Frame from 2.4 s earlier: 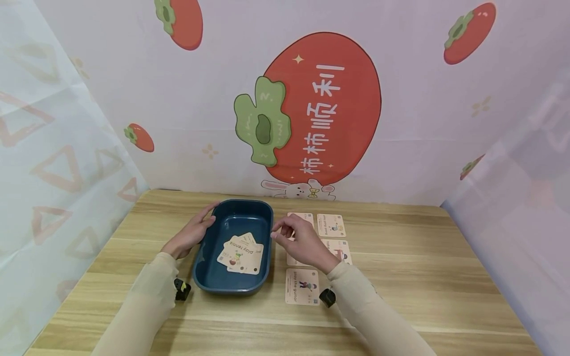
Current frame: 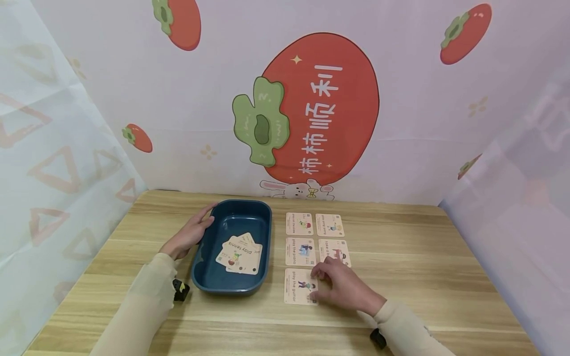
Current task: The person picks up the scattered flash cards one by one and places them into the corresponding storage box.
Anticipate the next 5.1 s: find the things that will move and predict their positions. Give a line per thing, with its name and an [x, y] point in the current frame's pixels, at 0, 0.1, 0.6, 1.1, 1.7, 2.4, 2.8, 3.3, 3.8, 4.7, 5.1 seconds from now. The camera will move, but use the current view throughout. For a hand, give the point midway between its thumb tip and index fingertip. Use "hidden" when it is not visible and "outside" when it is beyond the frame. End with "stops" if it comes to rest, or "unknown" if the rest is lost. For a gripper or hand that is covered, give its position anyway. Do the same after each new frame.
right hand: [312, 291] [312, 292] [312, 292] [313, 295] [313, 295] [312, 293] [312, 292] [314, 290] [318, 286] [319, 278] [317, 272]

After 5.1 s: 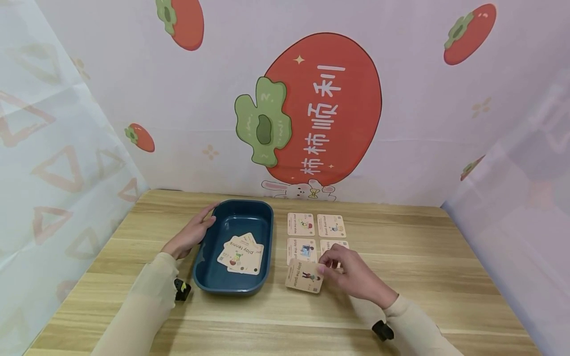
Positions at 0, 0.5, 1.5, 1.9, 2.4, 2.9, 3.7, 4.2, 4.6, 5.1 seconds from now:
play the guitar flash card: [305, 276] [301, 257] [274, 239] [262, 240] [257, 242] [255, 243] [255, 269] stops
right hand: [319, 273] [314, 256] [290, 238] [278, 238] [271, 239] [268, 243] [268, 247] [269, 254] [265, 256] [264, 256]

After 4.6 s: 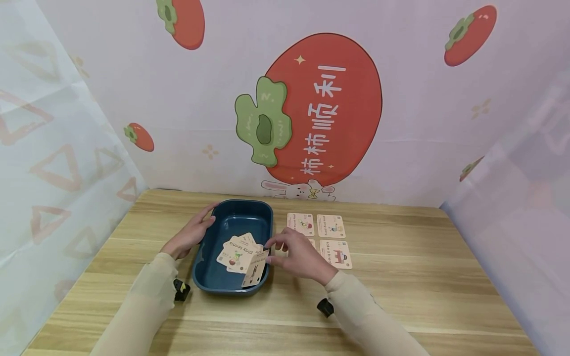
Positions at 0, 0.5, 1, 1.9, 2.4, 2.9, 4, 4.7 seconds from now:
play the guitar flash card: [256, 269] [255, 269] [253, 263] [243, 271] stops
right hand: [265, 256] [264, 257] [268, 254] [267, 255] [288, 254] [315, 254] [342, 261] [343, 258]

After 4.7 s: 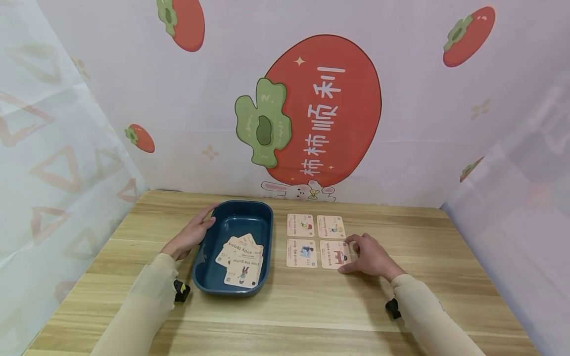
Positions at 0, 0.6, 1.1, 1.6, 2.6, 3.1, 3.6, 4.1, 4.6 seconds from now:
ride a horse flash card: [336, 254] [336, 255] [338, 255] [338, 256] [339, 250] [340, 249] [335, 244] [326, 238] [315, 237]
right hand: [343, 259] [344, 259] [347, 257] [349, 256] [352, 245] [355, 242] [352, 237] [342, 235] [332, 233]

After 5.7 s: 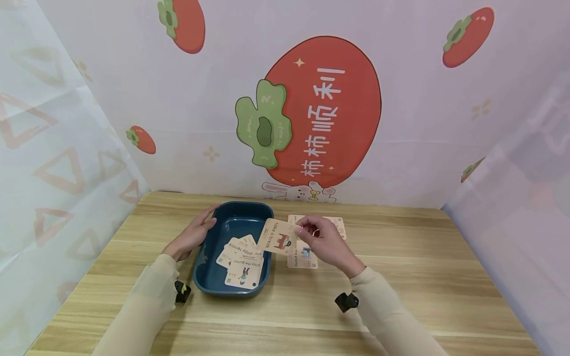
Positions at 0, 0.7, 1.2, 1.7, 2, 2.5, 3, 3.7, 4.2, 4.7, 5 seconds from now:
ride a horse flash card: [278, 237] [259, 239] [253, 246] [252, 250] [240, 266] stops
right hand: [296, 232] [277, 234] [270, 239] [267, 244] [267, 245] [274, 245] [287, 246] [301, 248] [306, 257] stops

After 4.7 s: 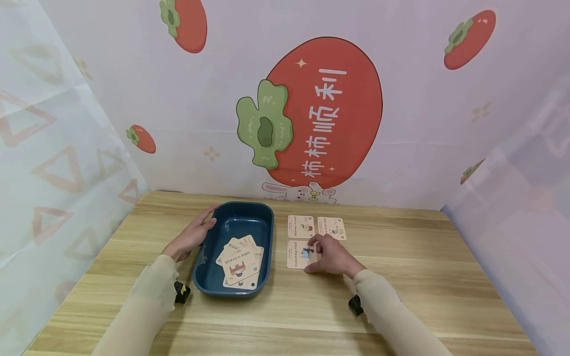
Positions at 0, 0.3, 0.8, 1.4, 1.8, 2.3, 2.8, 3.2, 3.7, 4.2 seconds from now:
right hand: [307, 260] [307, 258] [307, 258] [307, 259] [309, 257] [313, 255] [316, 255] [317, 251] [319, 248] [317, 242]

